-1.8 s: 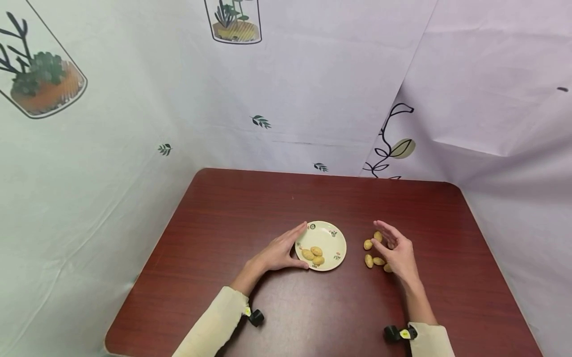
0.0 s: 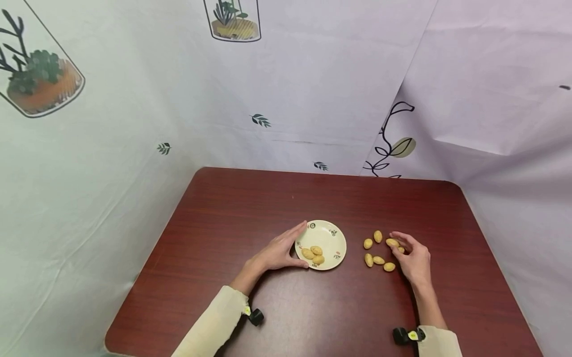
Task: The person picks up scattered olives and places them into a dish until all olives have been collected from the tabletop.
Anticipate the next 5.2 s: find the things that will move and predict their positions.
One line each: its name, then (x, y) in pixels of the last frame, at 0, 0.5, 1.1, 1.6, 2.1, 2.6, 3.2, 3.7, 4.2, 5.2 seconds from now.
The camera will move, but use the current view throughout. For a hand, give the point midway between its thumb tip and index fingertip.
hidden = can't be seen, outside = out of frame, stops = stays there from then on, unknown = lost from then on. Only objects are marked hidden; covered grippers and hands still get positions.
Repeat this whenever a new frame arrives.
yellow olive: (392, 243) (392, 243) (393, 240) (391, 233) (369, 231) (350, 238) (335, 246) (331, 250) (328, 254) (328, 255)
right hand: (391, 242) (391, 242) (393, 240) (389, 232) (367, 231) (345, 239) (329, 248) (325, 252) (322, 255) (327, 252)

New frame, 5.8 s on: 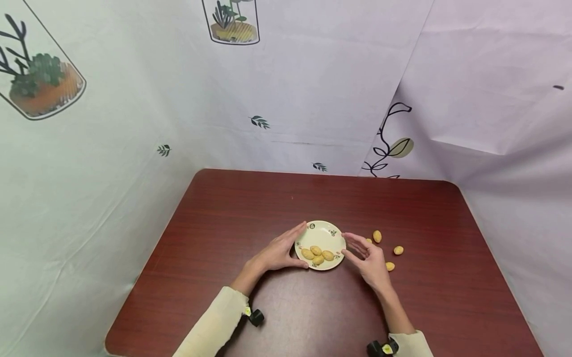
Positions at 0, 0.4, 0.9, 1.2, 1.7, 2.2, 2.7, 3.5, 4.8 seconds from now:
right hand: (341, 246) (353, 241) (370, 236) (381, 238) (398, 242) (399, 246) (398, 250) (397, 249) (398, 244)

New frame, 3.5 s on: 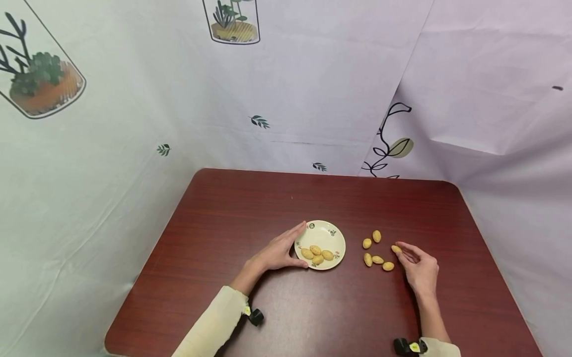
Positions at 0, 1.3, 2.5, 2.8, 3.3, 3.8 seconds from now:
yellow olive: (396, 250) (396, 245) (362, 237) (353, 238) (339, 240) (330, 242)
right hand: (397, 249) (398, 244) (361, 237) (352, 238) (336, 241) (325, 244)

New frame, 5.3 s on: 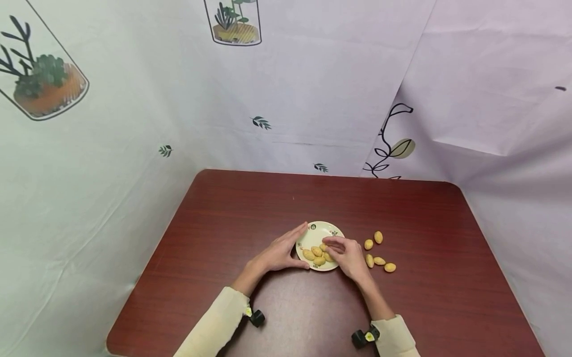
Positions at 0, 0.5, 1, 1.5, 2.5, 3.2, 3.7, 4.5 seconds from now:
right hand: (320, 248) (327, 243) (339, 238) (352, 239) (378, 254) (385, 263) stops

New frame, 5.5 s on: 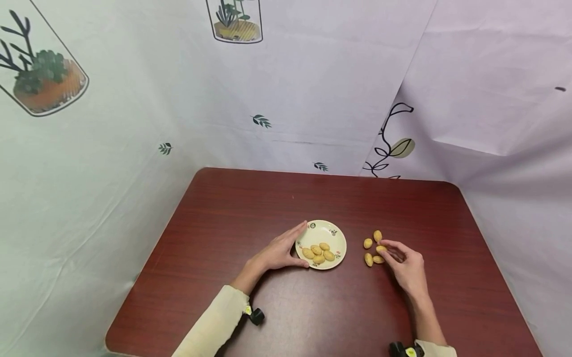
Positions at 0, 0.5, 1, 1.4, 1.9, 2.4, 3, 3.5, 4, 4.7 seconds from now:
yellow olive: (381, 249) (363, 238) (343, 234) (328, 235) (322, 239) (318, 241) stops
right hand: (378, 249) (359, 238) (339, 235) (322, 238) (315, 240) (311, 242) (311, 243) (311, 243) (313, 239) (326, 232)

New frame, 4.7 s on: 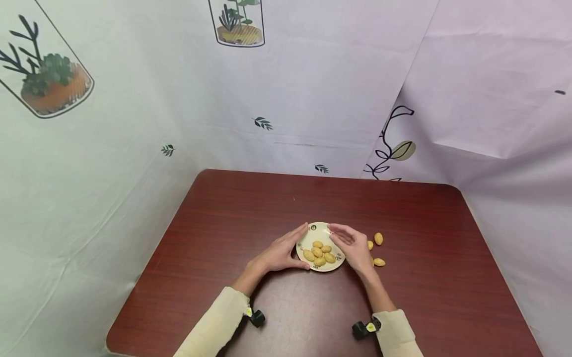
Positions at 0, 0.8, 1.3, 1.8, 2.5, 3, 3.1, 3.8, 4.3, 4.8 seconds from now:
right hand: (327, 233) (354, 229) (373, 230) (378, 233) (378, 238) (376, 238) (376, 239) (377, 237) (375, 235) (368, 233)

